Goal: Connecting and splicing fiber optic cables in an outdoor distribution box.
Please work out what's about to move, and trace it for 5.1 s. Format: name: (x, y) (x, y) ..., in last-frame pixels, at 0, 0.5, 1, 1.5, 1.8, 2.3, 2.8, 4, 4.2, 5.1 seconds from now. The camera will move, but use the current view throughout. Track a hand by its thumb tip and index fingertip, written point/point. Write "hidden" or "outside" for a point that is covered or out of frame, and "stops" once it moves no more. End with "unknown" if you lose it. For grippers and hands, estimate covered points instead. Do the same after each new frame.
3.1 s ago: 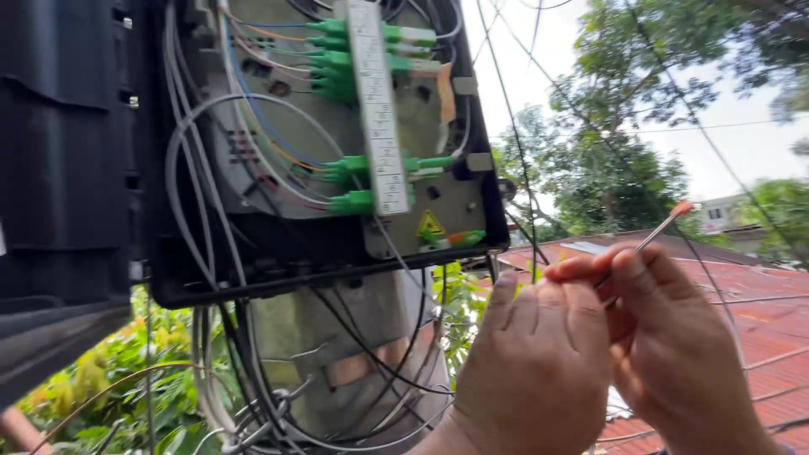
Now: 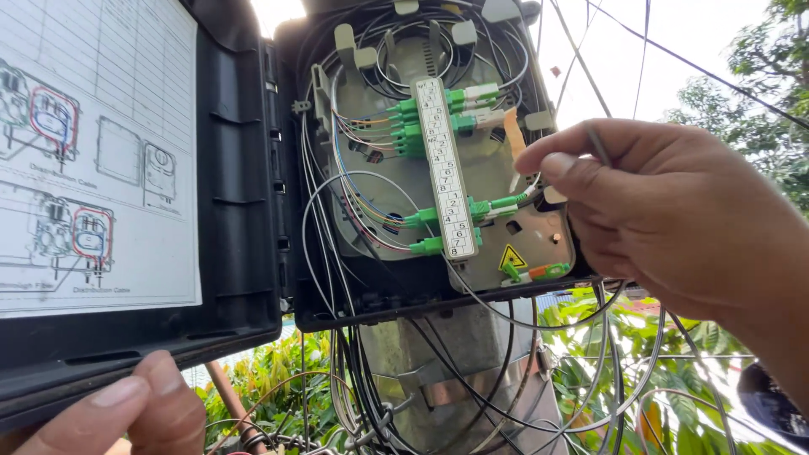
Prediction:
green and orange fiber connector: (536, 272) (550, 269) (555, 279) (515, 336) (459, 332) (446, 326) (459, 350) (440, 405) (438, 407) (441, 413)
black cable with orange tip: (599, 147) (614, 211) (607, 245) (598, 286) (545, 289) (547, 329) (499, 352) (500, 401) (492, 399) (481, 405)
black box lid with diagram: (126, 190) (105, 222) stops
left hand: (185, 445)/(184, 403) (336, 442)/(339, 416) (498, 318)/(485, 302) (530, 375)/(529, 302) (469, 335)/(456, 300) (420, 317)/(432, 305) (434, 339)/(439, 329) (403, 389)/(401, 391) (402, 393)/(404, 393) (404, 401)/(403, 403)
right hand: (559, 165)/(525, 177) (581, 268)/(583, 258) (607, 283)/(592, 266) (556, 347)/(534, 306) (594, 332)/(568, 308) (571, 354)/(556, 336) (521, 374)/(503, 354) (527, 415)/(506, 387) (516, 416)/(496, 386) (504, 418)/(488, 394)

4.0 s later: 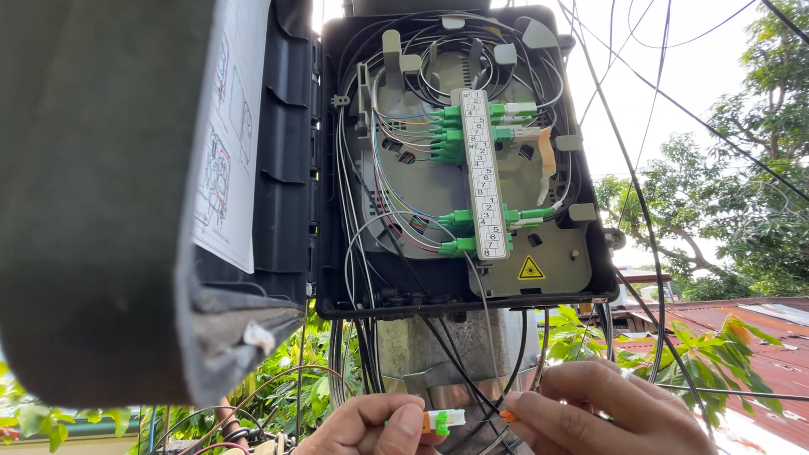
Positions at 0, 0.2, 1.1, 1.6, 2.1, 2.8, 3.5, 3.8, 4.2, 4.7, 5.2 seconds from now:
green and orange fiber connector: (439, 420) (437, 422) (439, 428) (440, 427) (440, 432) (444, 433) (444, 437) stops
black cable with orange tip: (511, 417) (502, 415) (490, 420) (487, 421) (482, 425) (474, 432) (469, 438) stops
left hand: (407, 399)/(402, 402) (407, 404)/(405, 404) (407, 412)/(402, 415) (406, 415)/(403, 416) (407, 419)/(405, 421) (410, 426)/(419, 413) (413, 428)/(424, 412) (416, 427)/(426, 413) (427, 437)/(430, 417) (428, 438)/(435, 419) (430, 439)/(436, 421)
right hand: (535, 433)/(519, 403) (524, 433)/(509, 402) (511, 434)/(499, 409) (512, 436)/(498, 412) (497, 437)/(492, 415) (488, 445)/(482, 427) (476, 452)/(468, 439) (476, 452)/(471, 442) (481, 454)/(471, 447) (480, 454)/(475, 450) outside

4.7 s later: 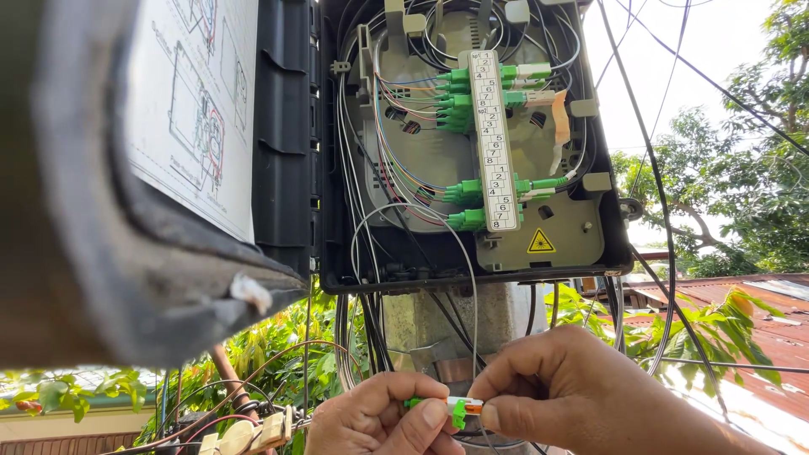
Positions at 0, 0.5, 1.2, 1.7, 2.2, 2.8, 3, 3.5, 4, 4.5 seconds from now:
green and orange fiber connector: (449, 406) (450, 409) (449, 411) (449, 409) (461, 402) (493, 409) (466, 414) (465, 425) (461, 431) (462, 434)
black cable with orange tip: (478, 409) (478, 412) (481, 415) (480, 412) (497, 407) (530, 415) (500, 417) (497, 425) (491, 429) (485, 435)
left hand: (434, 406)/(441, 389) (436, 407)/(442, 390) (432, 409)/(440, 392) (433, 407)/(441, 393) (436, 424)/(428, 378) outside outside outside/(441, 436) (453, 446)/(444, 430) (454, 450)/(447, 434)
right hand: (486, 422)/(481, 418) (481, 424)/(491, 424) (486, 428)/(469, 395) (483, 422)/(491, 398) (500, 414)/(493, 417) (534, 427)/(530, 416) (516, 427)/(504, 414) (501, 431)/(496, 433) (494, 431)/(493, 437) (482, 446)/(501, 442)

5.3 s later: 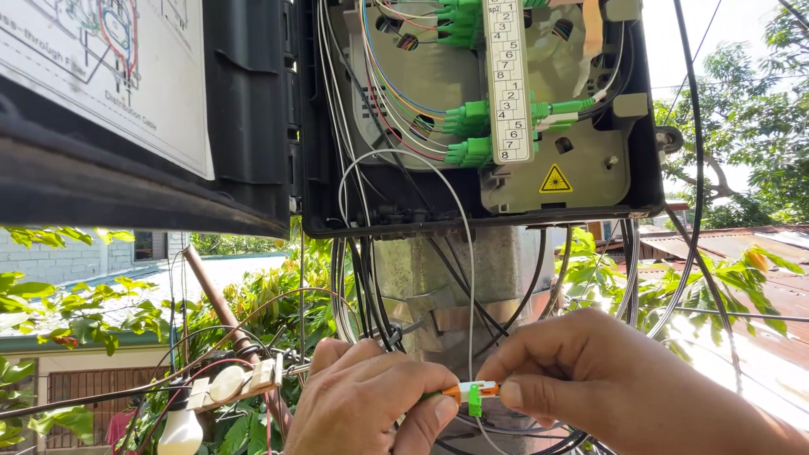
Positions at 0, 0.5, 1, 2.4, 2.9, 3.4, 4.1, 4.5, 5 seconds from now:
green and orange fiber connector: (463, 392) (464, 395) (463, 393) (424, 420) (373, 419) (371, 414) (384, 416) (400, 403) (418, 350)
black cable with orange tip: (497, 391) (493, 395) (492, 393) (463, 413) (410, 422) (409, 416) (438, 421) (437, 402) (490, 378)
left hand: (455, 404)/(447, 393) (454, 408)/(445, 396) (453, 403)/(443, 390) (416, 432)/(406, 404) (360, 419)/(360, 404) (360, 415)/(358, 399) (367, 422)/(363, 400) (390, 417)/(385, 380) (442, 378)/(433, 360)
right hand: (497, 397)/(486, 399) (491, 402)/(492, 411) (495, 400)/(498, 400) (477, 427)/(484, 433) (418, 438)/(431, 450) (415, 433)/(428, 436) (404, 451)/(432, 433) (426, 430)/(431, 415) (464, 405)/(458, 358)

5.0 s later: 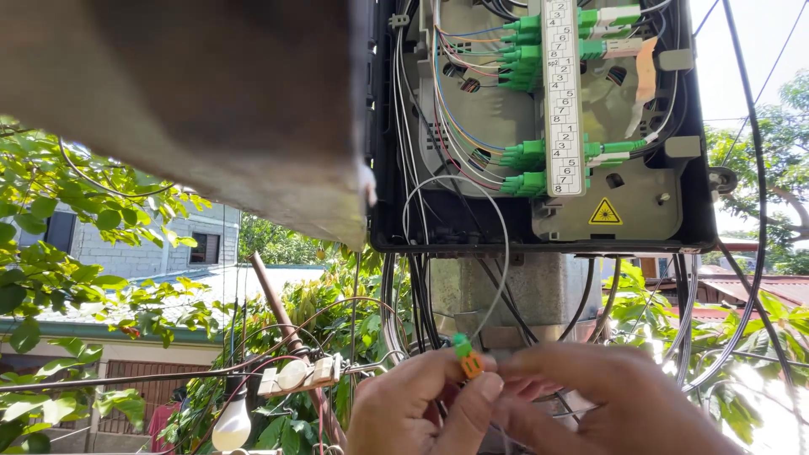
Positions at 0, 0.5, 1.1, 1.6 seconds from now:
green and orange fiber connector: (468, 359) (548, 352) hidden hidden
black cable with orange tip: (532, 392) (582, 374) hidden hidden
left hand: (490, 386)/(480, 370) (531, 375)/(512, 363) (582, 410)/(563, 401) (653, 435)/(641, 423)
right hand: (509, 413)/(502, 371) (576, 400)/(593, 385) (658, 414)/(655, 391) unknown

